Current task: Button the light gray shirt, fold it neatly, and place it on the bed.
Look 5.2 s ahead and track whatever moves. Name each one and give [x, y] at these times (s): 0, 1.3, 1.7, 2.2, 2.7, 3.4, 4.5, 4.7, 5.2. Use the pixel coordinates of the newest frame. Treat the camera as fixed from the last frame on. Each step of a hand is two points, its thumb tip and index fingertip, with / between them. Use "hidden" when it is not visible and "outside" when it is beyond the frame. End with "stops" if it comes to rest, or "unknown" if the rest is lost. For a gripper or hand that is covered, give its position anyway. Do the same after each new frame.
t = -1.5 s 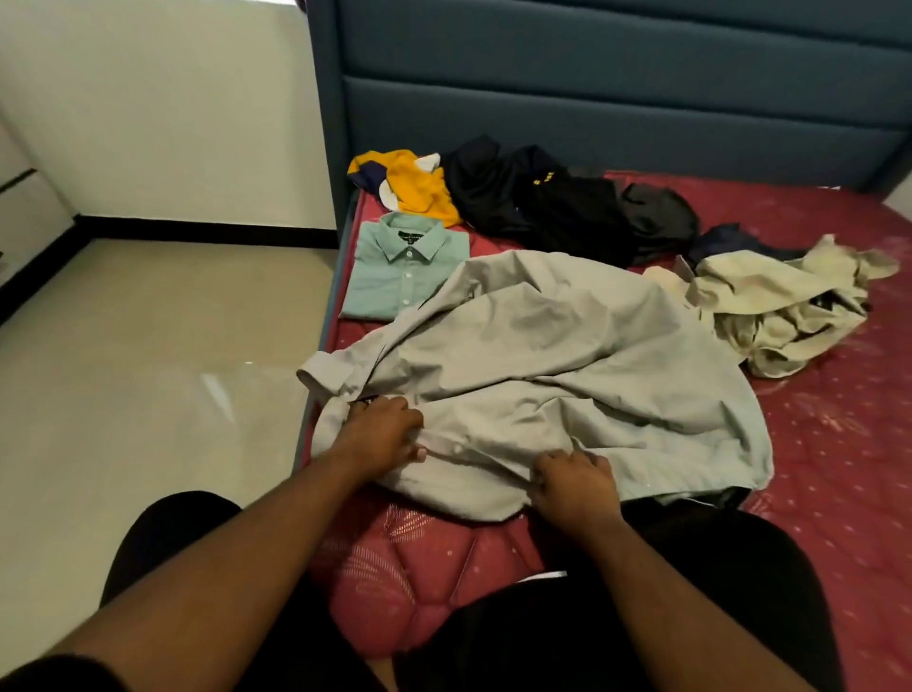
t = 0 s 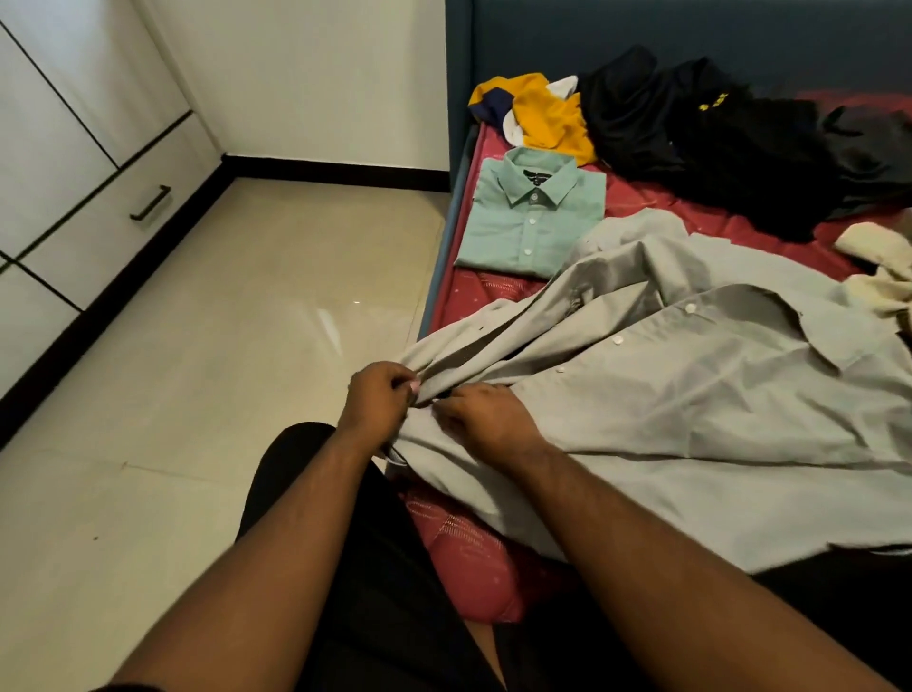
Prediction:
light gray button-up shirt: [670, 399] [660, 396] [663, 398] [667, 401] [674, 404] [686, 409] [708, 418] stops
left hand: [417, 387]/[417, 384] [459, 388]/[455, 369] [459, 392]/[457, 375] [453, 399]/[461, 384] [485, 364]/[476, 374] [498, 363]/[504, 364] [554, 419]/[553, 400] [552, 424]/[550, 402] [545, 440]/[554, 422]
right hand: [445, 419]/[447, 421] [462, 382]/[456, 365] [464, 378]/[474, 381] [466, 389]/[475, 395] [523, 417]/[517, 413] [567, 427]/[557, 413] [563, 423]/[562, 408] [560, 425]/[566, 414] [567, 428]/[567, 425]

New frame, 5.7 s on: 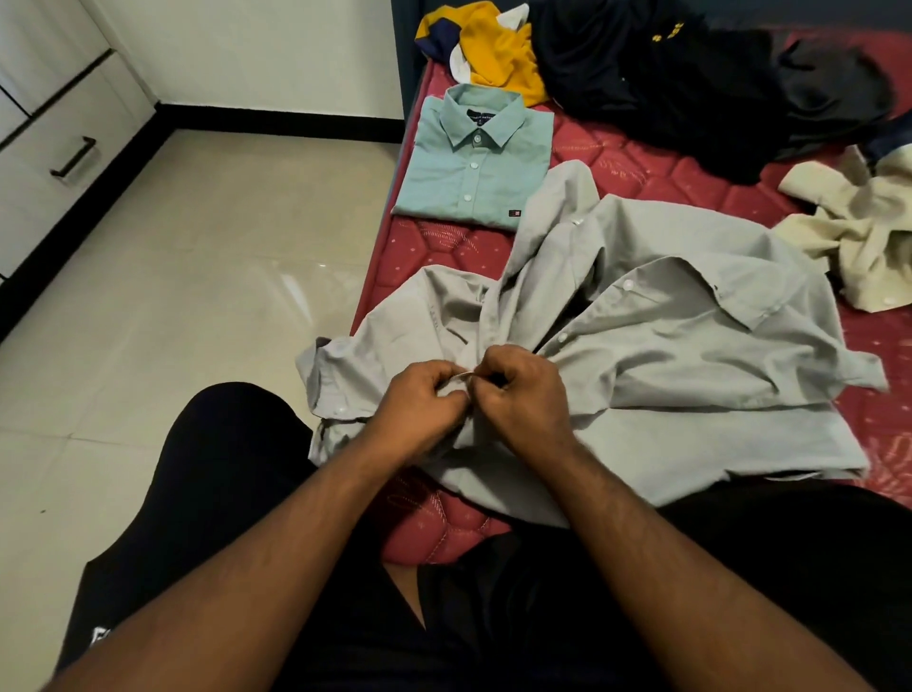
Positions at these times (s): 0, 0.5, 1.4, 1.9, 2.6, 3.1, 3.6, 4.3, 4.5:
light gray button-up shirt: [616, 357] [613, 356] [622, 362] [633, 349] [627, 359] [628, 360] [626, 360] [586, 390] [584, 393]
left hand: [468, 388]/[474, 395] [478, 341]/[463, 325] [463, 336]/[473, 333] [496, 344]/[498, 334] [491, 371]/[490, 361] [485, 364]/[477, 372] [445, 370]/[450, 362] [504, 306]/[512, 301] [523, 325]/[528, 319]
right hand: [472, 380]/[480, 386] [502, 404]/[494, 397] [507, 408]/[496, 398] [532, 343]/[519, 346] [519, 375]/[492, 352] [513, 370]/[503, 370] [533, 351]/[525, 359] [557, 326]/[549, 321] [550, 336]/[547, 338]

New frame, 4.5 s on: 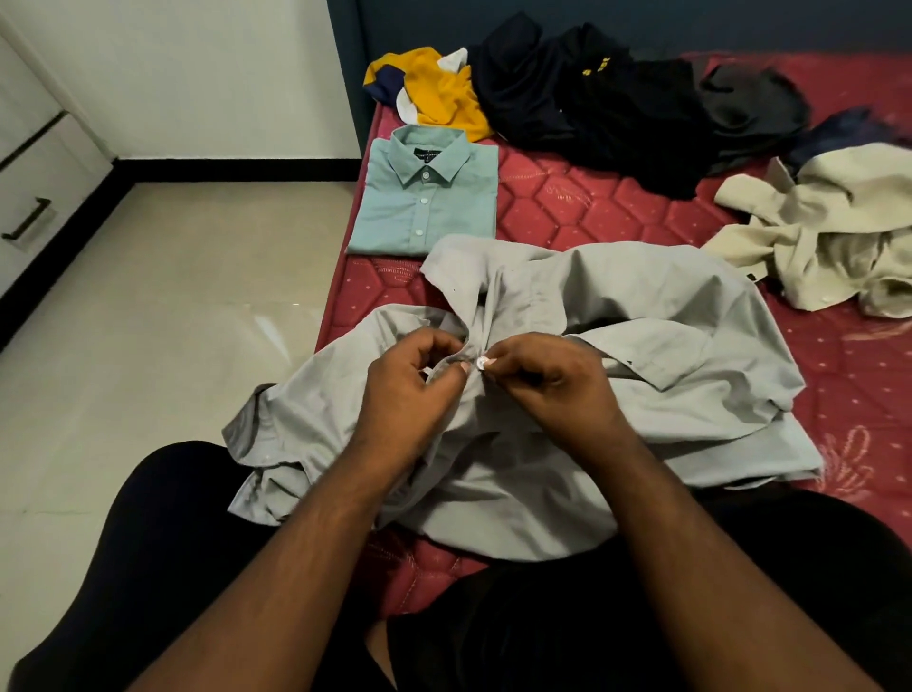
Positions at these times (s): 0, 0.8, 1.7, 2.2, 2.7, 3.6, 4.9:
light gray button-up shirt: [534, 421] [529, 430] [517, 437] [511, 441] [526, 425] [540, 402] [552, 403]
left hand: [468, 358]/[471, 352] [468, 387]/[469, 374] [467, 393]/[471, 386] [453, 433]/[465, 414] [472, 397]/[478, 381] [481, 308]/[481, 294] [524, 356]/[528, 352]
right hand: [497, 366]/[493, 368] [475, 385]/[464, 367] [487, 375]/[500, 383] [478, 382]/[483, 378] [535, 412]/[520, 413] [561, 349]/[557, 321] [541, 358]/[543, 341]

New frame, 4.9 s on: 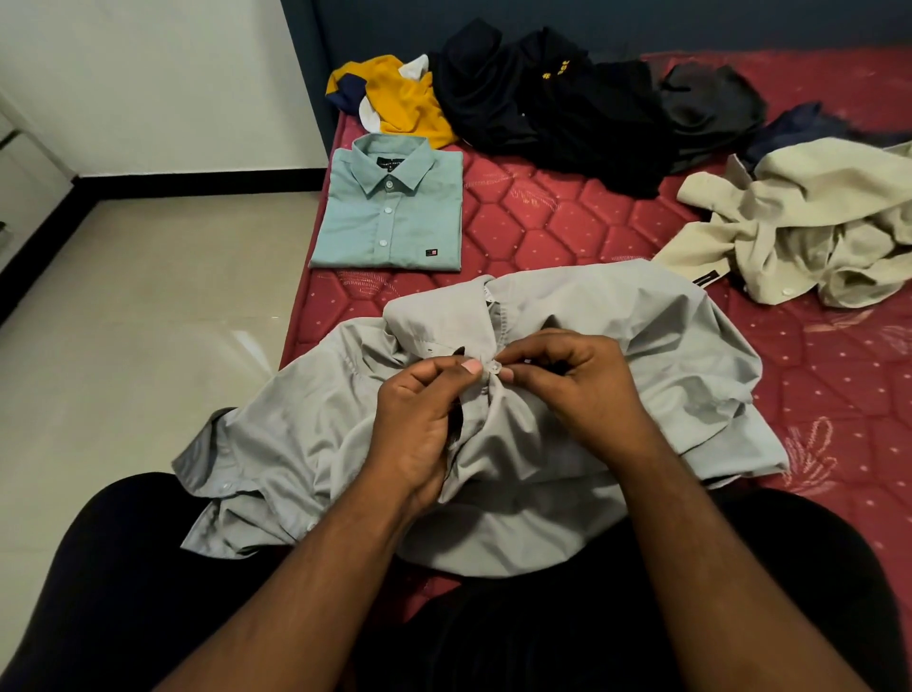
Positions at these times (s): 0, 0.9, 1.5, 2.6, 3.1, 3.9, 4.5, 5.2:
light gray button-up shirt: [510, 417] [512, 425] [511, 433] [488, 412] [486, 418] [493, 411] [486, 419] [521, 415]
left hand: [480, 370]/[484, 366] [490, 374]/[486, 357] [481, 396]/[480, 392] [425, 441]/[429, 443] [410, 383]/[403, 386] [412, 304]/[386, 251] [408, 283]/[405, 275] [518, 305]/[532, 275]
right hand: [497, 372]/[497, 355] [496, 368]/[493, 336] [487, 399]/[486, 392] [500, 461]/[474, 462] [498, 431]/[495, 424] [560, 347]/[542, 324] [500, 411]/[484, 404] [652, 303]/[637, 285]

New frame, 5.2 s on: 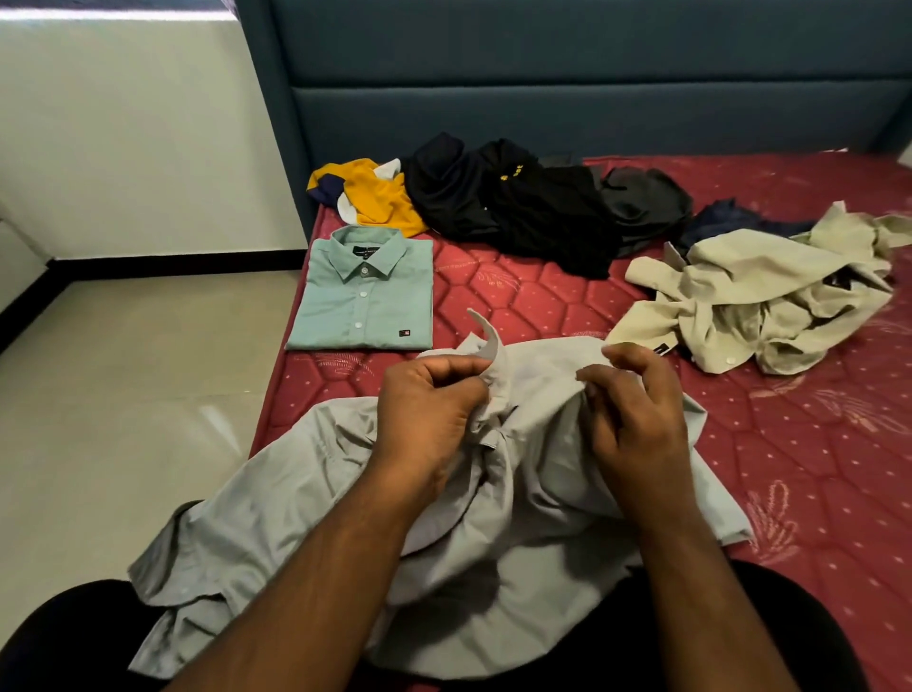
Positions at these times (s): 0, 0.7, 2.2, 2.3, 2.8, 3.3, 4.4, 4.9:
light gray button-up shirt: [492, 499] [528, 496] [514, 510] [516, 510] [514, 513] [499, 516] [453, 508] [440, 520]
left hand: [483, 392]/[495, 365] [551, 401]/[548, 380] [524, 428]/[527, 386] [527, 428]/[525, 388] [523, 435]/[513, 406] [524, 440]/[508, 365] [410, 482]/[416, 409] [377, 484]/[391, 448]
right hand: [603, 386]/[590, 370] [577, 393]/[571, 373] [531, 431]/[533, 408] [532, 428]/[538, 409] [543, 418]/[543, 412] [547, 403]/[549, 394] [514, 457]/[511, 443] [639, 509]/[619, 513]

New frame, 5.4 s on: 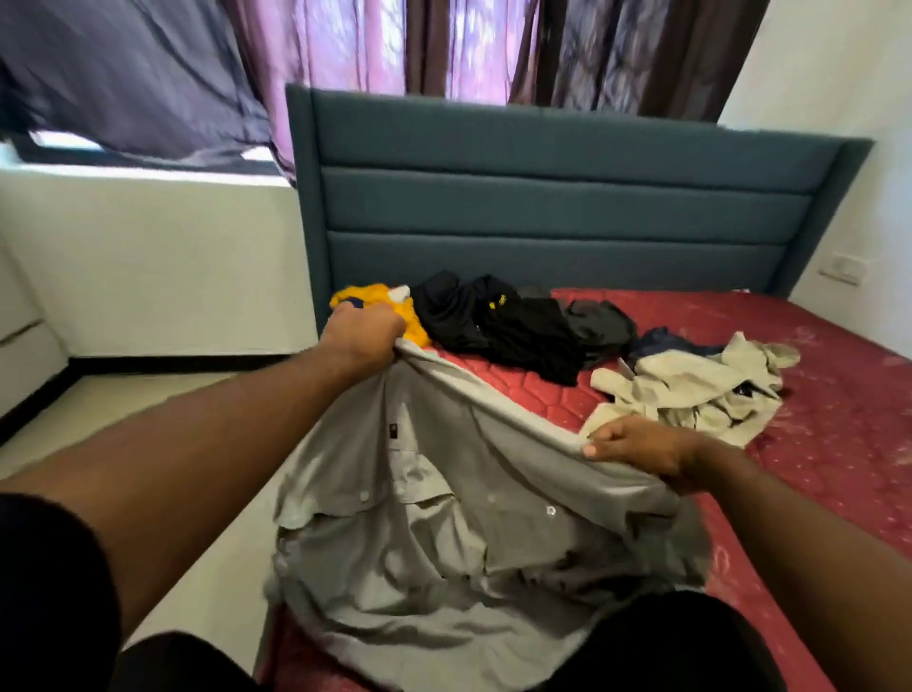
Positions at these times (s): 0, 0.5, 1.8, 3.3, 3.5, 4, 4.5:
light gray button-up shirt: [463, 535] [449, 274] [479, 130] [480, 455] [485, 463] [497, 462] [494, 464]
left hand: [393, 341]/[390, 341] [336, 136]/[356, 112] outside [499, 561]/[490, 509] [509, 581]/[499, 534] [357, 535]/[373, 481] [440, 520]/[438, 490]
right hand: [581, 463]/[613, 477] [676, 105]/[698, 130] outside [656, 550]/[665, 557] [710, 557]/[712, 551] [576, 554]/[561, 522] [553, 572]/[556, 532]

